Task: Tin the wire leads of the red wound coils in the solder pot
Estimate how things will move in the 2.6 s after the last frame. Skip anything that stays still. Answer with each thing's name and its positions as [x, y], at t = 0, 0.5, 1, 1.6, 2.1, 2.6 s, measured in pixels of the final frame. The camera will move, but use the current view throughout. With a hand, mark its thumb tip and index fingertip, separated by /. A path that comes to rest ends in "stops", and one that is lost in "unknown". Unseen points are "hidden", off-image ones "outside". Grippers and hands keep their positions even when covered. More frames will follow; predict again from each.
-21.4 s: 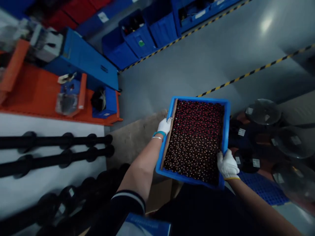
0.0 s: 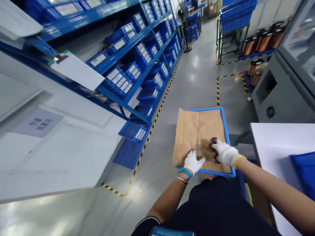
left hand: [204, 159]/[195, 150] [202, 165]/[197, 154] [202, 163]/[193, 154] stops
right hand: [213, 159]/[209, 150] [268, 167]/[267, 152] outside outside outside outside

